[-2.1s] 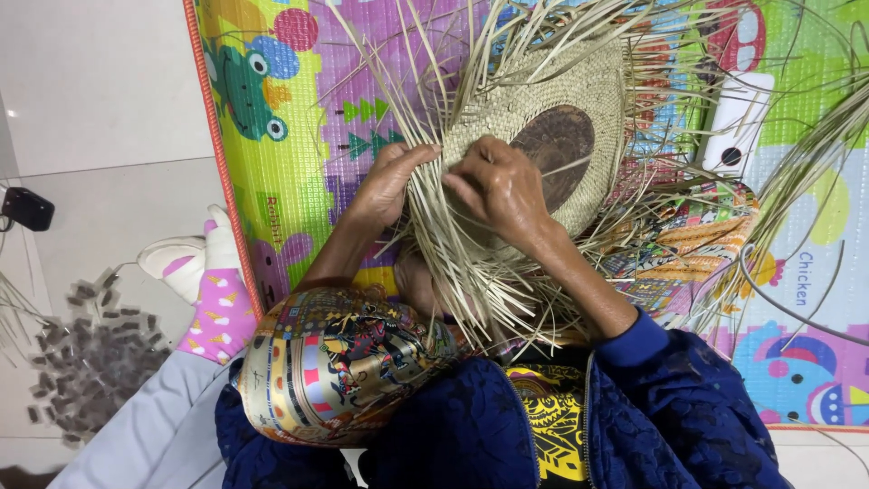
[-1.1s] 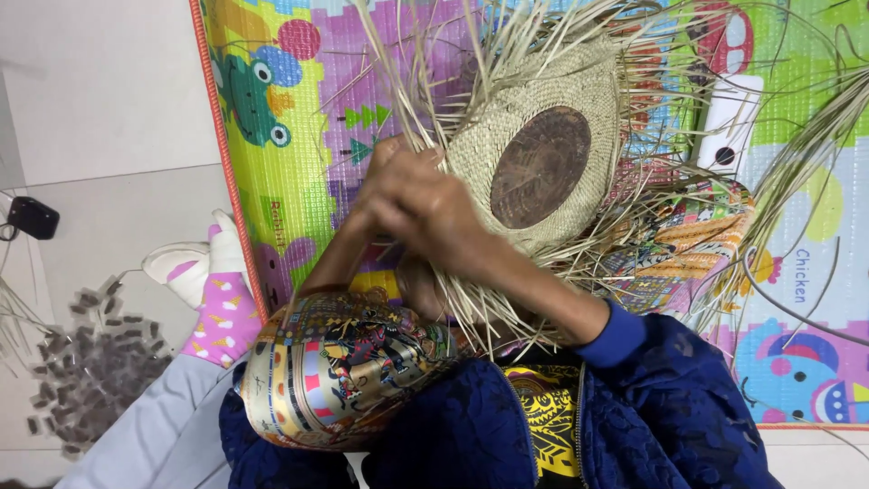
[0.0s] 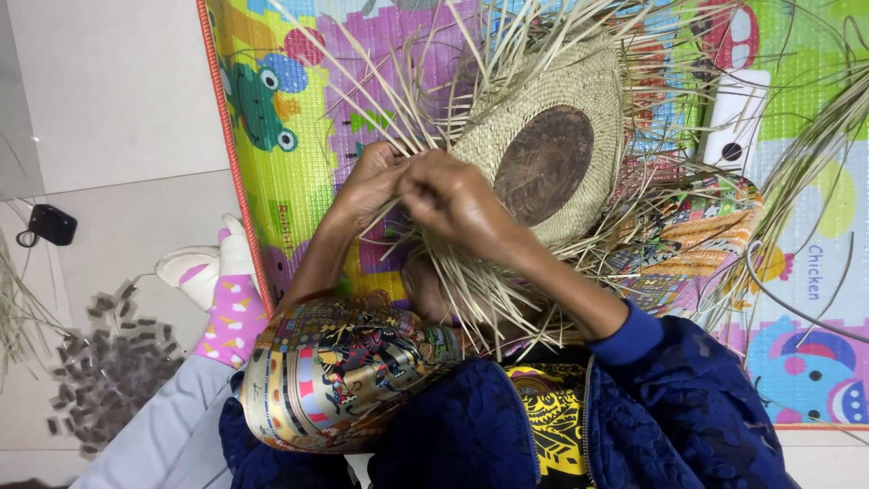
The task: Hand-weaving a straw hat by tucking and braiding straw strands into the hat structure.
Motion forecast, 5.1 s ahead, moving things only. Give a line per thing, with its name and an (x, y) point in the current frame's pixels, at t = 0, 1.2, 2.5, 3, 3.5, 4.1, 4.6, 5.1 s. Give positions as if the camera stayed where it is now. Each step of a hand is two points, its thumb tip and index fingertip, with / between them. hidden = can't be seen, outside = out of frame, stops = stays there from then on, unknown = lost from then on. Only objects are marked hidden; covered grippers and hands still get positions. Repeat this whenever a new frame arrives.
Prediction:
left hand: (412, 159)/(415, 162) (392, 169)/(398, 160) (404, 167)/(401, 159) (402, 170)/(395, 158) (406, 174)/(400, 165) (407, 165)/(394, 142) (404, 166)/(404, 157) (403, 164)/(402, 157)
right hand: (410, 196)/(406, 195) (384, 197)/(388, 203) (435, 153)/(440, 154) (436, 166)/(423, 161) (403, 165)/(415, 165) (412, 167)/(415, 169) (406, 161)/(413, 152) (423, 184)/(425, 181)

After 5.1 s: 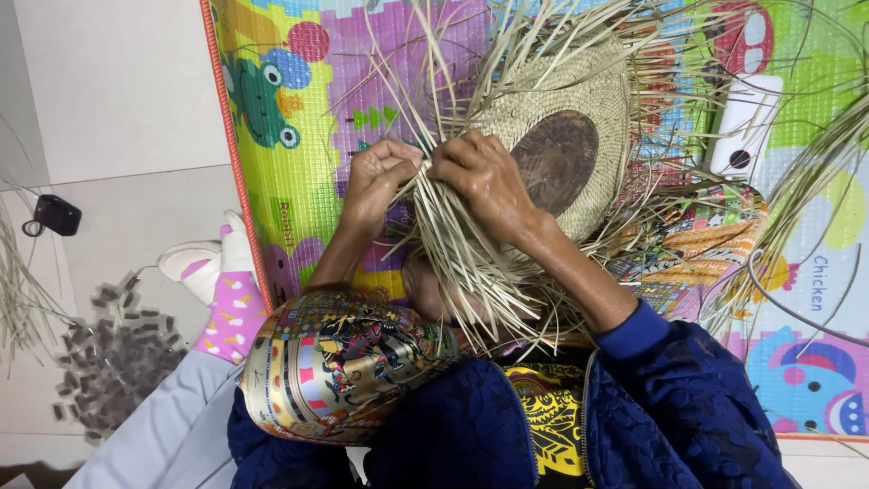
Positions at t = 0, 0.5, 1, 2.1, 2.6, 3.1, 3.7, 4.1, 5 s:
left hand: (417, 159)/(417, 152) (423, 164)/(422, 146) (424, 165)/(421, 146) (430, 159)/(431, 167) (422, 162)/(426, 164) (429, 157)/(430, 149) (434, 160)/(434, 158) (431, 161)/(436, 160) (437, 155)/(438, 150)
right hand: (436, 179)/(438, 177) (434, 161)/(432, 160) (423, 145)/(426, 142) (450, 164)/(449, 160) (442, 150)/(442, 151) (433, 151)/(441, 143) (450, 170)/(444, 162) (418, 150)/(417, 142) (450, 173)/(449, 169)

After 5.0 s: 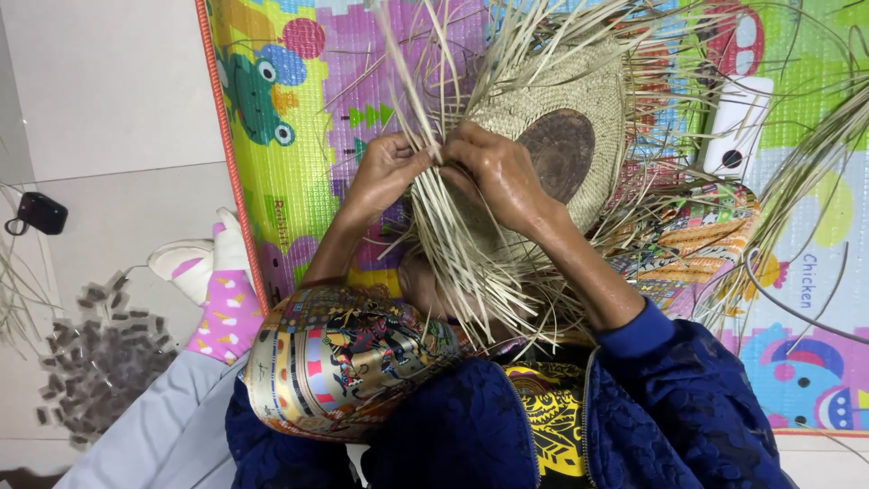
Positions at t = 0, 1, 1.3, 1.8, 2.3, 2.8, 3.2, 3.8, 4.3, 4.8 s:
right hand: (448, 170)/(447, 166) (465, 138)/(460, 132) (451, 137)/(449, 124) (447, 147)/(447, 139) (458, 180)/(452, 176) (459, 170)/(472, 157) (460, 158)/(454, 160) (455, 133)/(451, 133) (460, 141)/(459, 134) (447, 174)/(450, 167)

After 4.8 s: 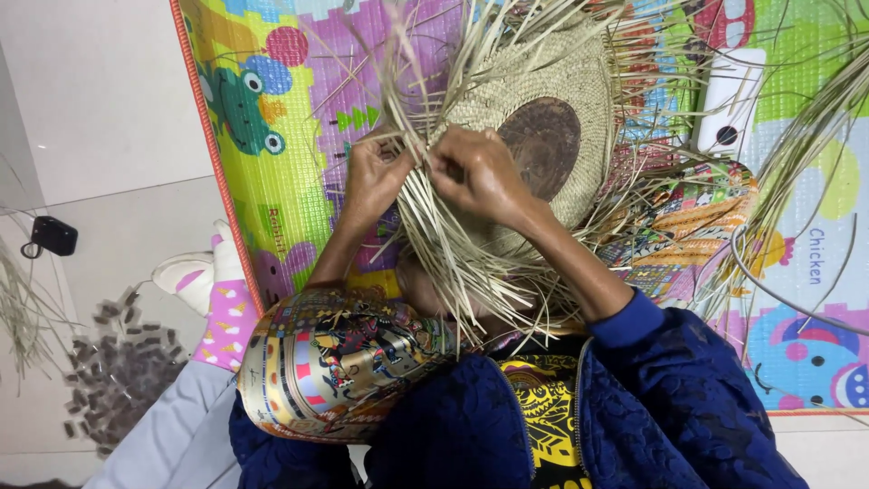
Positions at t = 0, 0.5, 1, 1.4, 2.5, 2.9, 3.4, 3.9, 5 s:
left hand: (421, 137)/(417, 135) (409, 150)/(397, 174) (380, 121)/(380, 151) (423, 150)/(400, 170) (416, 160)/(408, 167) (428, 156)/(422, 156) (422, 150)/(417, 157) (405, 168)/(396, 174) (391, 160)/(404, 165)
right hand: (434, 175)/(436, 167) (409, 244)/(409, 238) (504, 304)/(493, 298) (435, 243)/(421, 228) (437, 179)/(433, 142) (441, 176)/(431, 133) (397, 198)/(401, 196) (359, 228)/(352, 220) (413, 146)/(419, 143)

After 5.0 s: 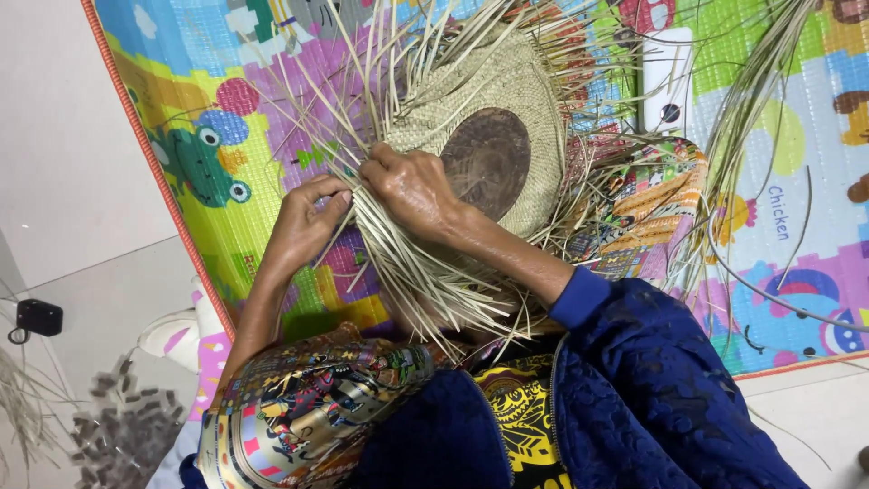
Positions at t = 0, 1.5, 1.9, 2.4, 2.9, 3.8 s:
partly woven straw hat: (475, 149) (464, 158) (466, 165) (465, 174) (453, 165) (458, 172)
left hand: (346, 196)/(359, 198) (358, 196)/(354, 190) (358, 195)/(355, 180) (358, 200)/(358, 189) (352, 191)/(348, 177) (354, 185)/(352, 173)
right hand: (367, 178)/(372, 175) (348, 199)/(358, 191) (377, 210)/(374, 211) (357, 191)/(359, 177) (364, 194)/(359, 195) (350, 177)/(369, 158)

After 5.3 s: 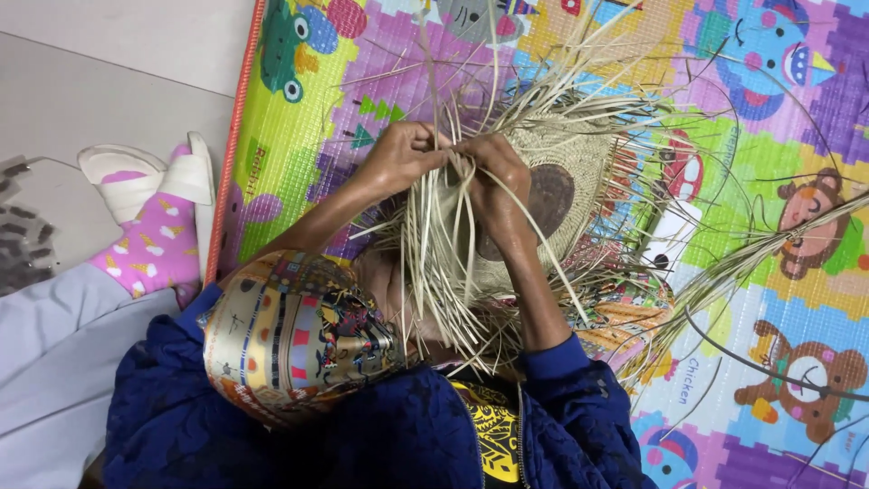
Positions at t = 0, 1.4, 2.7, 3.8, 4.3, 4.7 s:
left hand: (441, 154)/(447, 148) (453, 160)/(435, 162) (467, 154)/(445, 169) (464, 161)/(447, 161) (466, 150)/(466, 147) (467, 145)/(431, 169)
right hand: (454, 160)/(455, 151) (460, 149)/(464, 134) (469, 150)/(480, 151) (505, 137)/(516, 125) (459, 200)/(462, 199) (406, 232)/(400, 223)

